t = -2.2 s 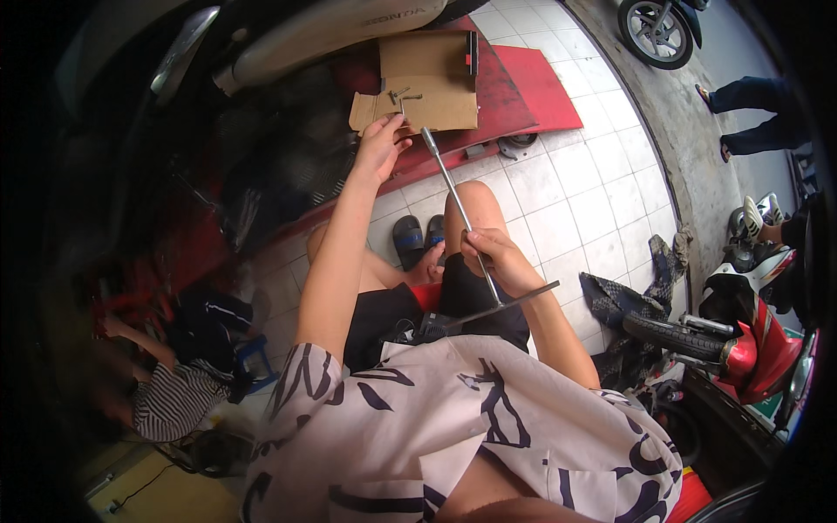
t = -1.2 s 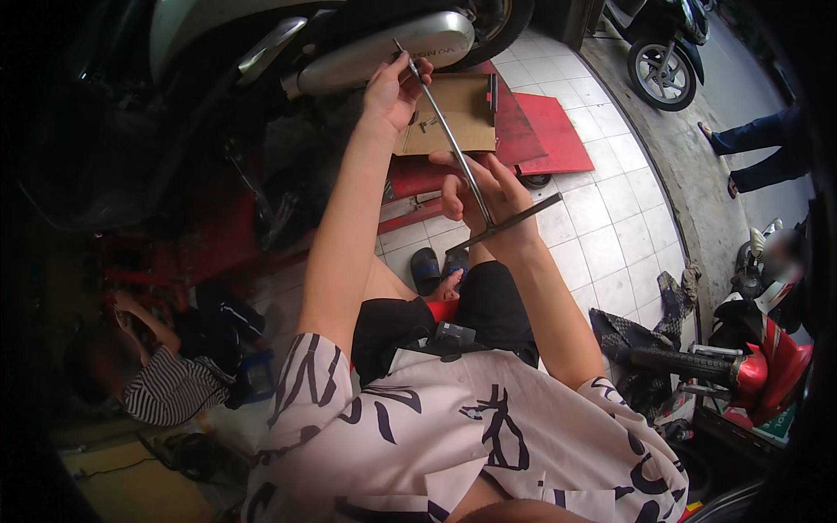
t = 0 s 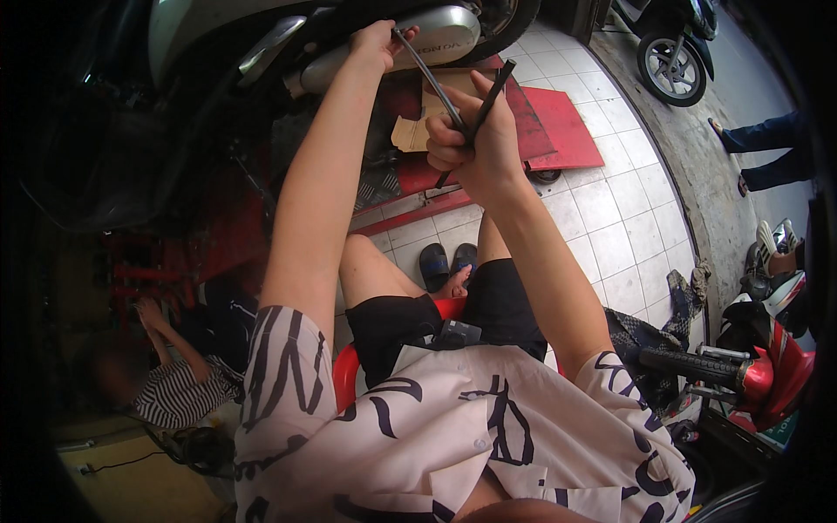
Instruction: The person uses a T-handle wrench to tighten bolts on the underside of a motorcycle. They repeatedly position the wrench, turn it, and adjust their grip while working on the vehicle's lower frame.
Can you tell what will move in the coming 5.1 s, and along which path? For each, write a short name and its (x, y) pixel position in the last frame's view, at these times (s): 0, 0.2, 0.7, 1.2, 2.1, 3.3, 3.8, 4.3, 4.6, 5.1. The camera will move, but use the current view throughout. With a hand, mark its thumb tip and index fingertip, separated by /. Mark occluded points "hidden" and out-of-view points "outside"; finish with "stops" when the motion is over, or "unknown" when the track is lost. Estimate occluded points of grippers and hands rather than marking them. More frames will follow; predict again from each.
T-handle socket wrench: (435, 86) (433, 86) (419, 82) (421, 78) (431, 78) (421, 78) (423, 71) (426, 61) (428, 71) (434, 72)
left hand: (391, 21)/(392, 26) (388, 21)/(390, 25) (405, 64)/(421, 65) (420, 52)/(421, 66) (415, 49)/(424, 49) (421, 63)/(435, 65) (416, 53)/(432, 56) (424, 46)/(443, 48) (426, 50)/(445, 51) (433, 55)/(449, 54)
right hand: (478, 72)/(421, 89) (470, 70)/(417, 90) (437, 82)/(410, 96) (430, 94)/(427, 116) (483, 178)/(463, 146) (451, 153)/(415, 90) (470, 151)/(473, 144) (423, 156)/(417, 125) (441, 134)/(465, 124) (478, 113)/(444, 146)

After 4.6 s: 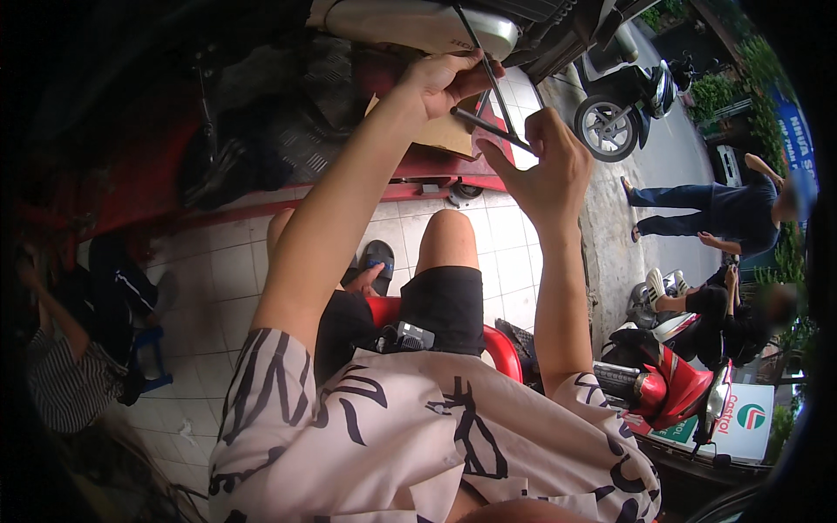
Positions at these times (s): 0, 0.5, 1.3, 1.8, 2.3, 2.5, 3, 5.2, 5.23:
T-handle socket wrench: (489, 71) (484, 73) (491, 68) (482, 69) (478, 79) (472, 81) (486, 72) (450, 64) (452, 67)
left hand: (479, 48)/(493, 58) (480, 56)/(493, 62) (488, 61)/(499, 68) (485, 64)/(492, 72) (479, 59)/(485, 68) (474, 57)/(480, 66) (482, 50)/(487, 58) (436, 24)/(438, 27) (436, 25)/(438, 27)
right hand: (494, 134)/(526, 137) (517, 128)/(477, 143) (520, 121)/(516, 120) (500, 193)/(492, 131) (481, 180)/(491, 166) (428, 188)/(422, 165) (489, 179)/(501, 139) (431, 166)/(430, 140) (427, 166)/(424, 134)

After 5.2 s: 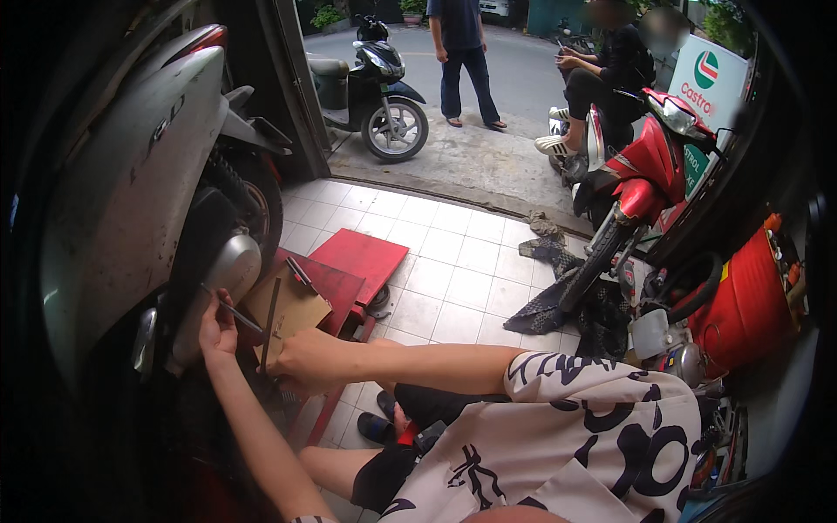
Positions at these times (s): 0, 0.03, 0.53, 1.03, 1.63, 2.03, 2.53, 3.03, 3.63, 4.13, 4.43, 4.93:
T-handle socket wrench: (238, 315) (241, 314) (254, 332) (238, 319) (226, 311) (245, 296) (240, 314) (240, 305) (225, 301) (262, 303) (293, 323) (356, 325)
left hand: (213, 293)/(216, 289) (213, 292)/(217, 289) (205, 298)/(219, 293) (219, 307)/(227, 293) (209, 292)/(214, 286) (221, 285)/(226, 281) (232, 306)/(237, 296) (227, 295)/(232, 292) (230, 300)/(238, 291) (247, 306)/(257, 298) (287, 340)/(290, 340) (276, 340)/(273, 338)
right hand: (287, 385)/(272, 374) (286, 387)/(267, 376) (291, 355)/(299, 344) (249, 355)/(248, 366) (280, 366)/(255, 346) (293, 321)/(277, 276) (258, 353)/(271, 374) (281, 358)/(251, 344) (233, 344)/(243, 325) (250, 315)/(257, 328) (300, 315)/(308, 332) (399, 322)/(398, 335)

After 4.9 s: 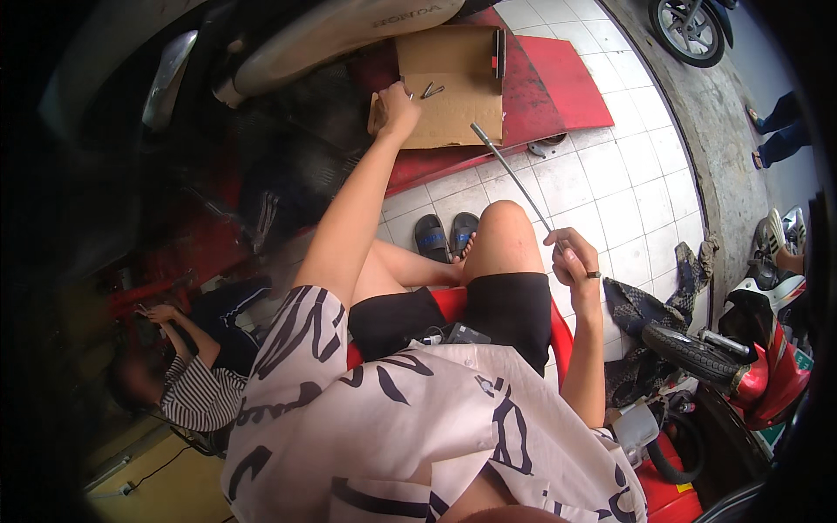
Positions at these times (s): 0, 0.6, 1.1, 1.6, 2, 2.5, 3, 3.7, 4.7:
T-handle socket wrench: (521, 188) (498, 226) (425, 335) (362, 383) (436, 350) (471, 294) (431, 159) (421, 136) (422, 134)
small metal bolt: (403, 82) (386, 119) (271, 252) (211, 310) (296, 279) (339, 212) hidden hidden hidden
left hand: (409, 99)/(407, 94) (390, 124)/(413, 123) (267, 245)/(277, 225) (218, 314)/(220, 294) (304, 284)/(307, 262) (355, 215)/(360, 200) (370, 63)/(383, 59) (358, 47)/(368, 46) (427, 122)/(431, 102)
right hand: (567, 248)/(548, 244) (577, 338)/(537, 305) (541, 425)/(509, 367) (509, 463)/(482, 396) (535, 449)/(526, 382) (567, 396)/(539, 350) (445, 251)/(455, 187) (430, 222)/(441, 158) (464, 186)/(424, 179)

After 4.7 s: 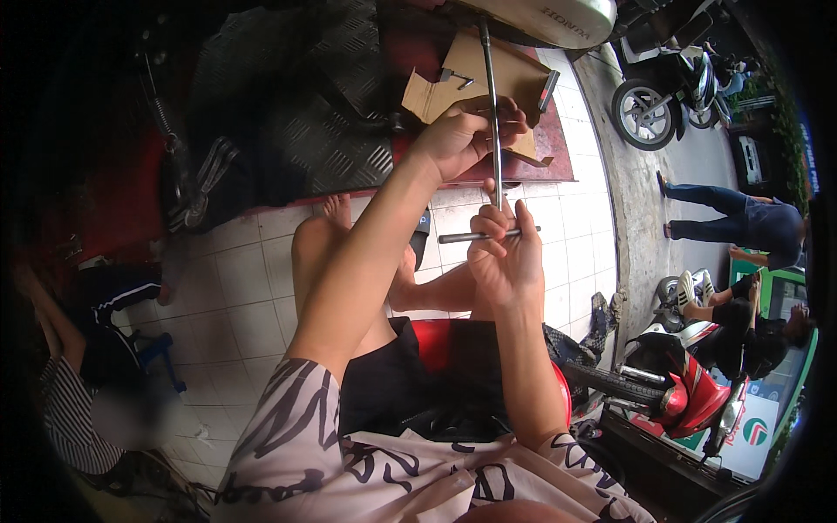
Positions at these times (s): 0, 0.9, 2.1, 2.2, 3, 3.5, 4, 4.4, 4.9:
T-handle socket wrench: (494, 131) (514, 133) (516, 125) (515, 125) (512, 127) (507, 127) (499, 127) (497, 125) (492, 121)
left hand: (498, 121)/(512, 105) (522, 147)/(538, 150) (512, 127)/(530, 137) (512, 126)/(527, 136) (511, 123)/(526, 135) (500, 111)/(516, 118) (493, 101)/(509, 106) (488, 93)/(504, 98) (485, 88)/(502, 92)
right hand: (523, 201)/(488, 180) (539, 200)/(511, 185) (550, 202)/(506, 193) (528, 225)/(488, 219) (485, 261)/(472, 228) (475, 271)/(476, 219) (512, 249)/(539, 188) (502, 258)/(521, 192) (467, 268)/(472, 234)

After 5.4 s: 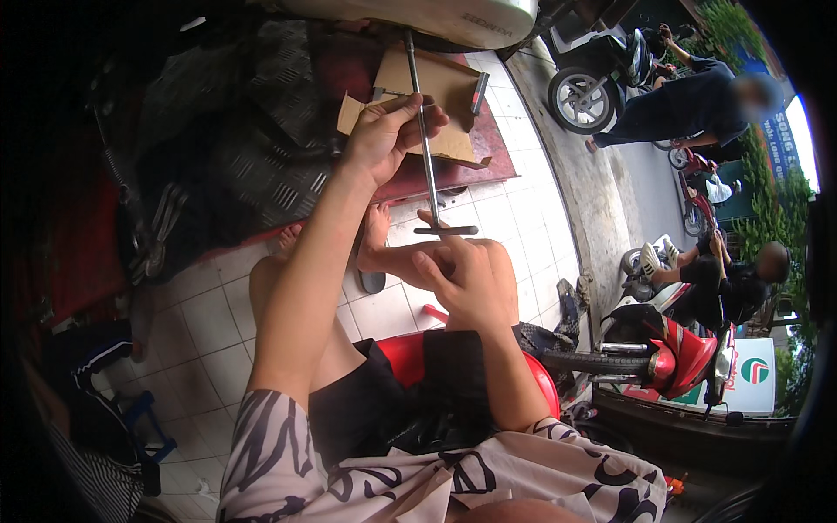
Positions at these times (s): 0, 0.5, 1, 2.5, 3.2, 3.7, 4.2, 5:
T-handle socket wrench: (424, 131) (439, 128) (438, 127) (437, 124) (438, 140) (507, 163) (459, 166) (427, 172)
small metal bolt: (397, 100) (397, 100) (397, 100) (397, 100) (397, 100) (402, 96) (389, 80) (362, 104)
left hand: (416, 98)/(431, 99) (432, 117)/(448, 118) (424, 104)/(444, 106) (425, 96)/(442, 98) (377, 104)/(375, 100) (391, 101)/(395, 100) (388, 93)/(393, 79) (363, 101)/(369, 102)
right hand: (424, 251)/(428, 235) (456, 268)/(467, 203) (455, 254)/(472, 193) (443, 203)/(462, 222) (463, 215)/(456, 235) (510, 234)/(489, 228) (502, 228)/(478, 232) (490, 232)/(467, 239)

